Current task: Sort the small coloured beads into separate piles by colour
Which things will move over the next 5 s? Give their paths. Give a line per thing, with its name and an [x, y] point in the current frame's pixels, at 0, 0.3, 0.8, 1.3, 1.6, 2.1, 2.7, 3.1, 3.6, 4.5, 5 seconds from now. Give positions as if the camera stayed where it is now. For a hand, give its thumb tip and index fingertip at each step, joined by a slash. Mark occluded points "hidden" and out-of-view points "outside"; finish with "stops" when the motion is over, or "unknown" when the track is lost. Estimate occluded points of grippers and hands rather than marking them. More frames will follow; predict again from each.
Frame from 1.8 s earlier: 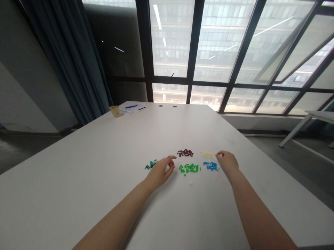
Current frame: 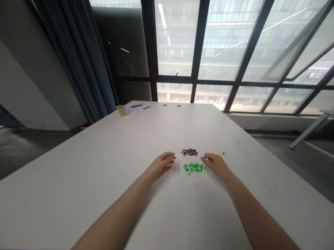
small blue bead: [173, 157] [181, 168] [183, 169] [196, 160] [210, 163] hidden hidden hidden hidden hidden hidden
small blue bead: hidden hidden hidden hidden hidden hidden hidden hidden [175, 159] [183, 167] [200, 158]
left hand: [174, 158]/[174, 156] [183, 169]/[183, 163] [183, 171]/[184, 165] [183, 168]/[183, 164] [181, 166]/[182, 164] [162, 149]/[163, 148] [157, 161]/[158, 162] [157, 160]/[160, 159] [176, 159]/[172, 154] [183, 167]/[180, 159] [183, 164]/[180, 159]
right hand: [202, 157]/[206, 164] [196, 161]/[197, 165] [186, 172]/[183, 168] [198, 163]/[196, 161] [212, 166]/[210, 165] [213, 155]/[218, 162] [203, 161]/[213, 166] [203, 162]/[213, 166] [198, 164]/[208, 168] [188, 171]/[184, 167] [202, 160]/[200, 159]

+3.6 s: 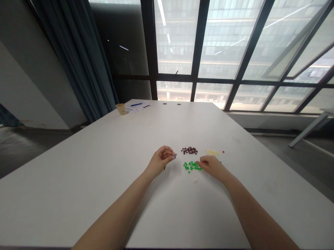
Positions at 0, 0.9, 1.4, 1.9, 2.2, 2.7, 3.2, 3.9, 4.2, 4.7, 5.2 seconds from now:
small blue bead: [174, 157] [183, 166] [200, 157] [209, 161] hidden hidden hidden hidden hidden hidden hidden
left hand: [176, 157]/[172, 153] [183, 166]/[179, 157] [183, 162]/[180, 158] [183, 163]/[181, 158] [166, 148]/[166, 147] [161, 150]/[162, 152] [162, 151]/[162, 152] [162, 151]/[163, 153] [162, 151]/[163, 153] [162, 151]/[163, 153] [161, 159]/[163, 159]
right hand: [198, 162]/[208, 166] [187, 169]/[183, 165] [201, 158]/[199, 158] [211, 163]/[211, 163] [215, 152]/[215, 156] [213, 166]/[209, 164] [213, 167]/[210, 166] [213, 164]/[209, 163] [213, 166]/[209, 164] [213, 165]/[209, 163] [211, 160]/[209, 162]

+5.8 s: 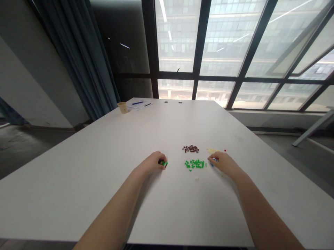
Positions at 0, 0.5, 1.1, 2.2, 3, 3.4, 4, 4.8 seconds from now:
long green bead: [164, 164] [163, 159] [184, 162] [182, 164] stops
long dark brown bead: hidden hidden hidden hidden hidden hidden [166, 151] [184, 159]
left hand: [163, 168]/[166, 164] [161, 159]/[166, 159] [186, 164]/[184, 158] [183, 167]/[183, 162] [163, 158]/[169, 158] [165, 156]/[168, 158] [164, 152]/[168, 153] [181, 161]/[181, 154]
right hand: [210, 158]/[209, 161] [209, 157]/[207, 159] [194, 165]/[192, 161] [209, 165]/[207, 164] [203, 163]/[197, 164] [203, 161]/[194, 158] [204, 159]/[196, 156] [189, 161]/[185, 159]

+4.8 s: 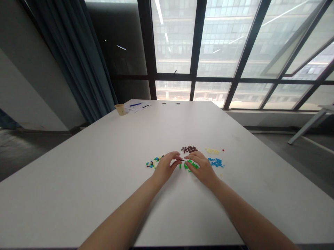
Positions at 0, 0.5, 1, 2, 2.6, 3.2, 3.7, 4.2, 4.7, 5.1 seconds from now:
long dark brown bead: [183, 160] [190, 147] [189, 145] hidden hidden hidden hidden hidden hidden hidden
long dark brown bead: [165, 167] [165, 167] [165, 167] [165, 167] [174, 160] [182, 160] [185, 160] [195, 145] hidden hidden
left hand: [180, 162]/[179, 156] [164, 156]/[166, 157] [159, 156]/[162, 157] [164, 164]/[163, 165] [172, 162]/[175, 161] [180, 163]/[181, 159] [181, 164]/[182, 158] [174, 160]/[177, 152] [153, 147]/[157, 145] [164, 156]/[165, 155]
right hand: [188, 162]/[184, 160] [191, 146]/[190, 148] [191, 144]/[189, 144] [198, 157]/[195, 157] [195, 158]/[192, 159] [190, 161]/[186, 160] [188, 161]/[185, 161] [196, 145]/[196, 145] [202, 145]/[200, 145] [196, 156]/[195, 156]

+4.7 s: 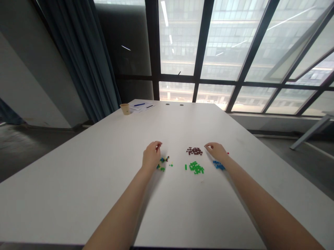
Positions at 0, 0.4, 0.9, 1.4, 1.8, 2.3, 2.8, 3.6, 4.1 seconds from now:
small dark brown bead: [168, 158] [169, 157] [179, 155] [185, 161] [185, 159] [185, 159] [188, 152] hidden hidden
pale yellow bead: hidden hidden hidden hidden hidden hidden hidden [173, 162] [180, 158]
left hand: [159, 148]/[163, 145] [170, 157]/[170, 156] [179, 155]/[180, 153] [184, 162]/[186, 157] [184, 161]/[185, 156] [184, 159]/[185, 157] [168, 146]/[167, 147] [174, 162]/[175, 163] [180, 159]/[183, 159]
right hand: [207, 147]/[204, 147] [202, 158]/[200, 158] [202, 160]/[199, 161] [199, 163]/[196, 163] [194, 161]/[190, 158] [187, 160]/[184, 159] [189, 152]/[187, 152] [203, 158]/[200, 158] [200, 161]/[196, 161]

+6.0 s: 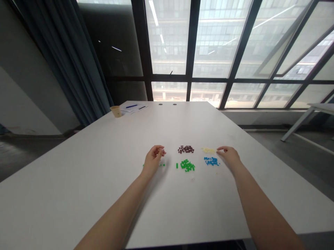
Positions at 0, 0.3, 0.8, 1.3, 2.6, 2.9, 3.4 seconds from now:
small green bead: [164, 165] [164, 165] [165, 165] [170, 158] [182, 164] [181, 166] hidden
left hand: [163, 150]/[163, 148] [163, 149]/[163, 148] [164, 166]/[165, 164] [170, 158]/[171, 158] [173, 161]/[175, 156] [171, 165]/[176, 160] [173, 168]/[181, 163]

